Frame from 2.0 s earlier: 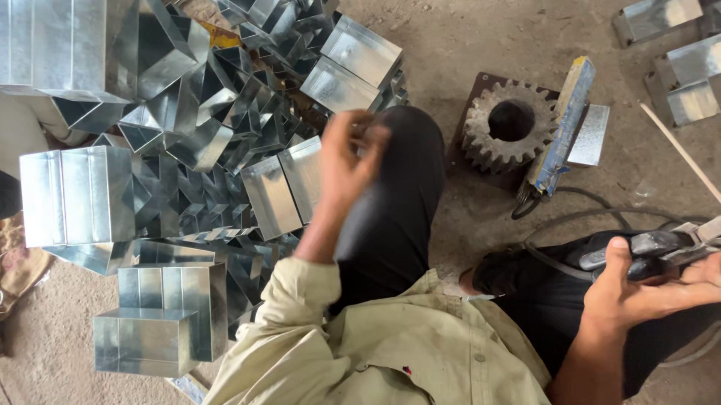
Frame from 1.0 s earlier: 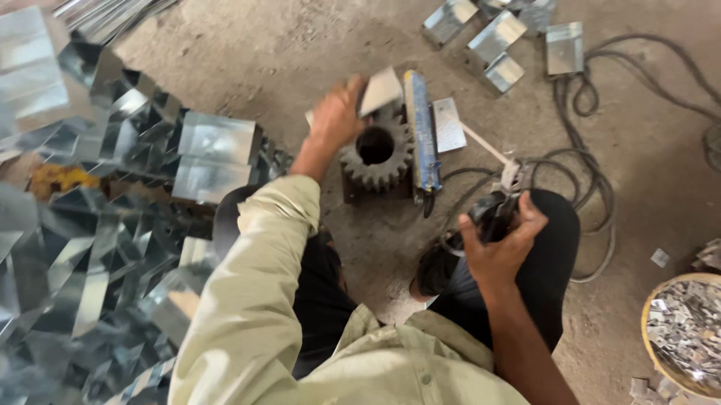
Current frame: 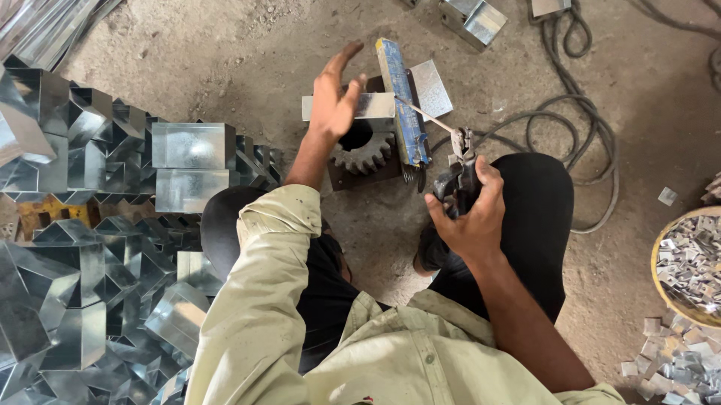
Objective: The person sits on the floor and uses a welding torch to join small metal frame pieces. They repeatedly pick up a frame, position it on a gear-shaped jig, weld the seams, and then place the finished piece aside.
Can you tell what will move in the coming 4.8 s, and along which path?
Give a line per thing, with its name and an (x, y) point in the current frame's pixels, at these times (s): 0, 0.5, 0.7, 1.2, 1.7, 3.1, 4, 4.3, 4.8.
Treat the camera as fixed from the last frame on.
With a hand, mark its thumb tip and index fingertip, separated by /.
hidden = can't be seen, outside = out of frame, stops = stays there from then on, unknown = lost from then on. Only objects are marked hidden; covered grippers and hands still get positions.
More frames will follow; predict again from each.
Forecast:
galvanized sheet-metal box frame: (349, 108) (349, 108) (349, 108) (349, 108) (349, 108) (347, 92) (349, 97) (349, 99) (354, 96)
left hand: (361, 85)/(357, 47) (349, 59)/(352, 43) (346, 58)/(348, 43) (346, 58)/(348, 41) (351, 57)/(353, 39) (345, 98)/(337, 95) (322, 86)/(330, 98) (318, 83)/(326, 94) (313, 71)/(319, 74)

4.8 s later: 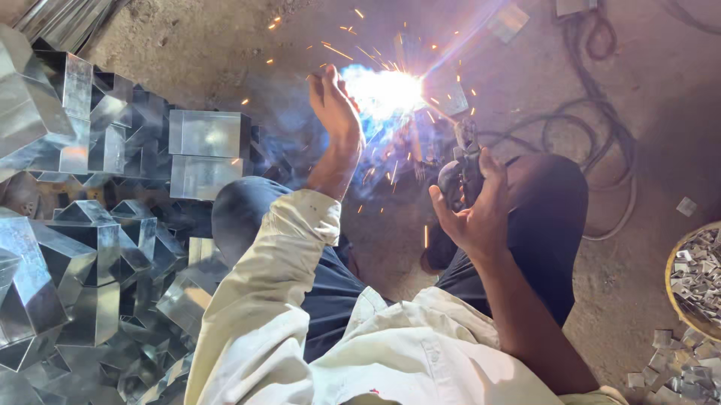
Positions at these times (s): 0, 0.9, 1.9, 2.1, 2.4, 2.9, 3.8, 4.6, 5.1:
welding electrode holder with rod: (465, 166) (470, 171) (483, 161) (490, 159) (493, 161) (489, 162) (472, 171) (477, 170) (470, 170)
galvanized sheet-metal box frame: (365, 89) (318, 108) (349, 93) (353, 88) (348, 117) (350, 116) (357, 118) stops
left hand: (325, 63)/(330, 66) (456, 372)/(448, 336) (360, 95)/(350, 56) (355, 86)/(356, 78) (349, 88)/(352, 88) (352, 131)/(356, 134) (358, 74)/(357, 57) (329, 39)/(335, 20) (327, 45)/(330, 18)
right hand: (436, 188)/(482, 154) (436, 192)/(494, 159) (445, 182)/(503, 153) (449, 181)/(508, 153) (452, 181)/(509, 155) (450, 183)/(509, 151) (437, 195)/(489, 161) (443, 193)/(494, 159) (437, 194)/(484, 160)

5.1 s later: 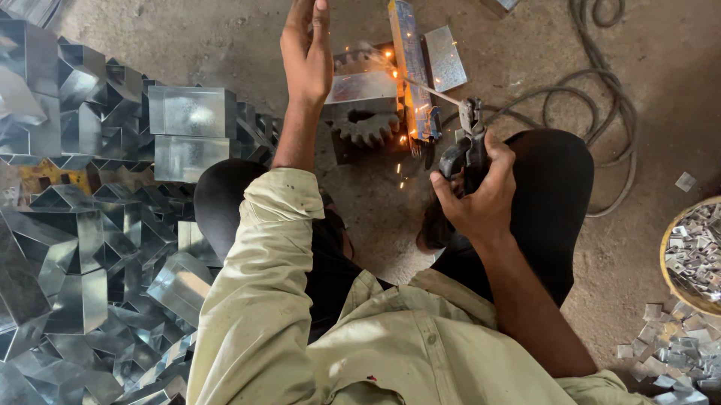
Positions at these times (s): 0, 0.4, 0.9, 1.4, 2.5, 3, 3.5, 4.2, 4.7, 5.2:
welding electrode holder with rod: (470, 149) (469, 147) (498, 134) (498, 135) (476, 153) (474, 152) (502, 137) (475, 153) (477, 149) (483, 146)
left hand: (319, 9)/outside (323, 9)/outside (348, 73)/(348, 53) (337, 76)/(342, 54) (349, 51)/(346, 29) (351, 55)/(350, 34) (352, 53)/(351, 33) (350, 51)/(350, 33) (349, 50)/(349, 29) (353, 39)/(355, 19)
right hand: (434, 174)/(485, 138) (435, 173)/(487, 136) (474, 151)/(511, 124) (470, 156)/(511, 130) (444, 176)/(498, 134) (440, 175)/(493, 132) (470, 161)/(515, 124) (441, 175)/(491, 133) (444, 174)/(496, 130) (449, 170)/(504, 127)

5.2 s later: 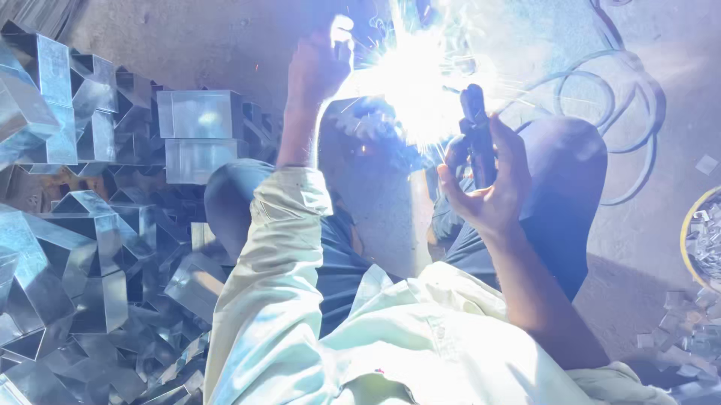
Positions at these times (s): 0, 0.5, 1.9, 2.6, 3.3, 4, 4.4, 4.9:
welding electrode holder with rod: (475, 137) (475, 138) (493, 138) (497, 139) (476, 144) (461, 147) (475, 139) (464, 137)
galvanized sheet-metal box frame: (356, 88) (356, 88) (357, 92) (323, 63) (347, 66) (358, 69) (350, 55) (351, 57)
left hand: (344, 42)/(345, 23) (323, 31)/(323, 18) (357, 90)/(347, 39) (325, 65)/(328, 56) (342, 64)/(340, 70) (346, 53)/(344, 49) (326, 38)/(327, 25) (322, 39)/(329, 32)
right hand: (444, 163)/(495, 117) (444, 166)/(496, 120) (456, 162)/(519, 118) (458, 163)/(522, 122) (442, 169)/(498, 123) (432, 171)/(479, 125) (442, 162)/(495, 120) (435, 161)/(481, 114)

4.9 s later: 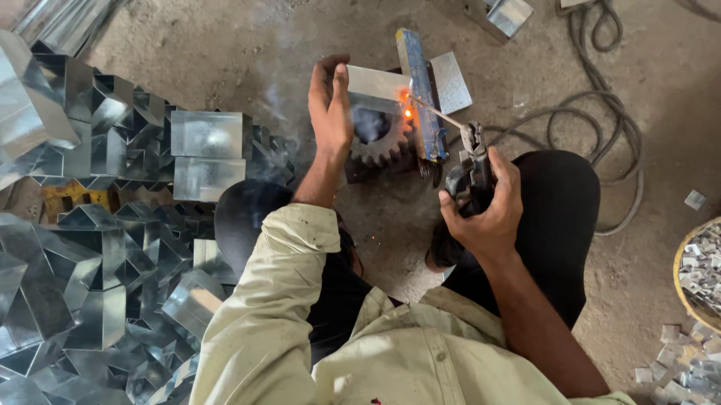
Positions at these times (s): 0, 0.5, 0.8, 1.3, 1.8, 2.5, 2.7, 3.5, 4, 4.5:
welding electrode holder with rod: (474, 171) (472, 171) (472, 171) (473, 170) (490, 172) (489, 171) (490, 173) (553, 193) (510, 189) (489, 176)
galvanized sheet-metal box frame: (366, 87) (368, 90) (367, 89) (367, 88) (367, 87) (365, 89) (364, 93) outside hidden hidden
galvanized sheet-metal box frame: (197, 301) (197, 301) (197, 301) (197, 301) (197, 301) (197, 301) (197, 301) (197, 301) (197, 301) (198, 336)
left hand: (339, 67)/(345, 60) (341, 69)/(347, 62) (342, 68)/(348, 61) (342, 65)/(343, 55) (330, 88)/(326, 84) (350, 96)/(354, 102) (351, 95)/(357, 100) outside (175, 241)/(164, 240) (218, 299)/(180, 314)
right hand: (443, 192)/(492, 150) (443, 192)/(490, 151) (443, 193)/(490, 152) (447, 192)/(493, 152) (452, 189)/(512, 152) (451, 189)/(512, 153) (452, 191)/(513, 156) (508, 205)/(591, 189) (516, 179)/(510, 178) (488, 171)/(486, 172)

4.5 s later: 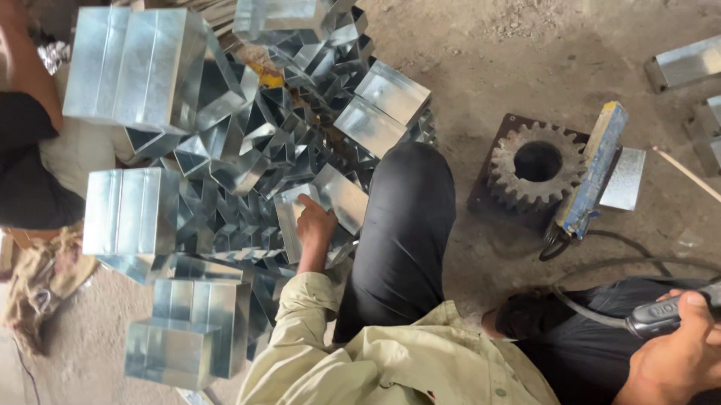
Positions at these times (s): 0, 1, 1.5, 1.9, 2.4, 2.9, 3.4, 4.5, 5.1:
welding electrode holder with rod: (682, 312) outside outside (703, 276) (701, 276) (700, 276) (706, 278) outside outside
galvanized sheet-metal box frame: (304, 223) (566, 95) (594, 149) (591, 156) (617, 157) (617, 157) (617, 157) (617, 157) (596, 156)
left hand: (332, 211)/(302, 198) (554, 125)/(551, 71) (571, 165)/(598, 138) (566, 161)/(600, 139) (646, 90)/(647, 77) (646, 79)/(650, 74) (643, 79)/(645, 75) (627, 55)/(630, 36) (580, 182)/(606, 147)
right hand: (685, 307)/(681, 306) (700, 296)/outside (692, 278)/outside (643, 268)/outside (641, 270)/outside (642, 272)/outside (646, 274)/outside (660, 278)/outside (658, 274)/outside

